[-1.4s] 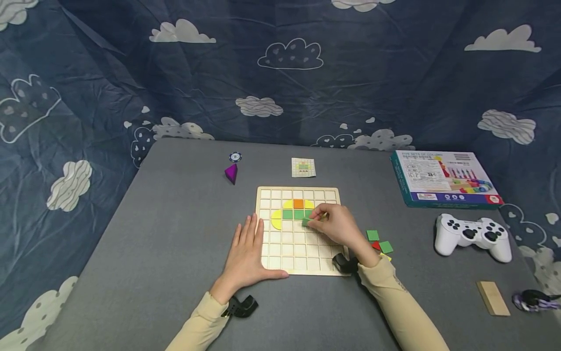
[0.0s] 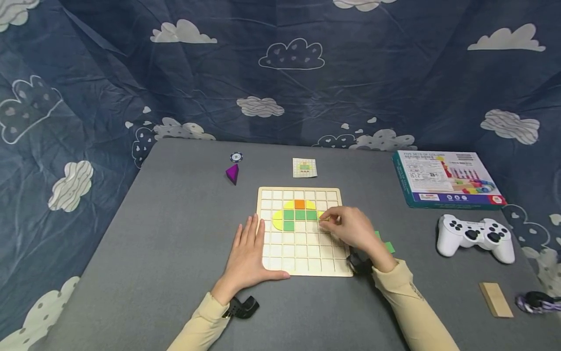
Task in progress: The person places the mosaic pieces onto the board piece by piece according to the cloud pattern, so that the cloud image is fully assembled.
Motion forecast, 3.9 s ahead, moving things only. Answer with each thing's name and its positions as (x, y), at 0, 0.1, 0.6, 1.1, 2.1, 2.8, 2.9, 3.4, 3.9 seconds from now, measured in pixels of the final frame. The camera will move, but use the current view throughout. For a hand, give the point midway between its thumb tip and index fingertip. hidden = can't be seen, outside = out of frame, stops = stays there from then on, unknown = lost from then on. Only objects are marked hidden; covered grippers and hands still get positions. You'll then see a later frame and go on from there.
green square tile: (377, 234) (376, 234) (374, 234) (372, 231) (312, 224) (300, 227) stops
right hand: (328, 223) (342, 222) (376, 234) (375, 231) (319, 224) (310, 223) (310, 224) (343, 229) (391, 245)

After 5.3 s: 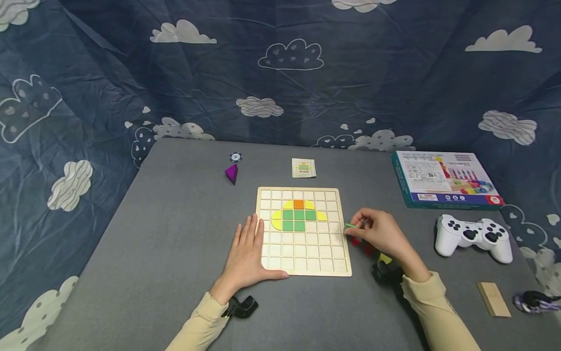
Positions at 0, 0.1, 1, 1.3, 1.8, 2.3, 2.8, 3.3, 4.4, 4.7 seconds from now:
green square tile: (351, 226) (339, 226) (311, 226) stops
yellow quarter-circle tile: (385, 258) (385, 258) (385, 258) (385, 258) (385, 258) (385, 257) (388, 259) (375, 245) (322, 226) (322, 226)
right hand: (356, 228) (346, 228) (320, 223) (321, 224) (357, 231) (388, 256) (389, 260) (379, 244) (330, 223) (331, 225)

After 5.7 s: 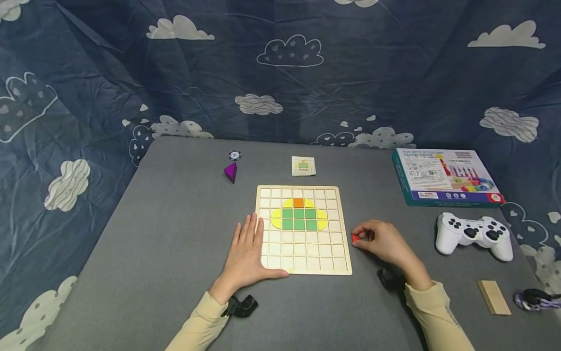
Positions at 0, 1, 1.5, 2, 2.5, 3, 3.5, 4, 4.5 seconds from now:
red triangle tile: (356, 238) (312, 234) (288, 239) stops
red triangle tile: (368, 249) (368, 249) (368, 249) (368, 249) (368, 248) (368, 248) (368, 249) (359, 242) (319, 235)
right hand: (360, 238) (319, 234) (295, 236) (296, 235) (323, 239) (372, 246) (374, 249) (367, 242) (328, 236)

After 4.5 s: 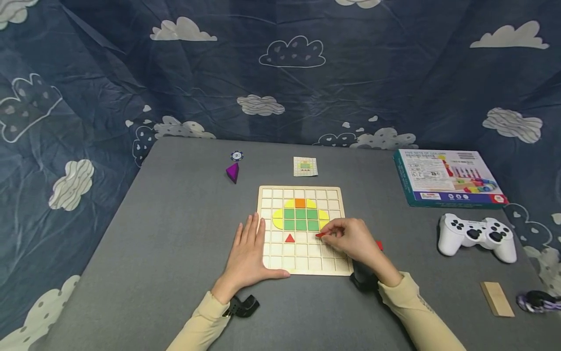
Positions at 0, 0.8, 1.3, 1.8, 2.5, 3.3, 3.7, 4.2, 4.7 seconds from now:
red triangle tile: (321, 235) (301, 240) stops
red triangle tile: (380, 245) (380, 245) (380, 245) (379, 245) (378, 247) (374, 248) (339, 236) (316, 239) (314, 241)
right hand: (329, 236) (309, 235) (317, 237) (365, 232) (386, 246) (379, 248) (344, 238) (322, 238) (321, 236)

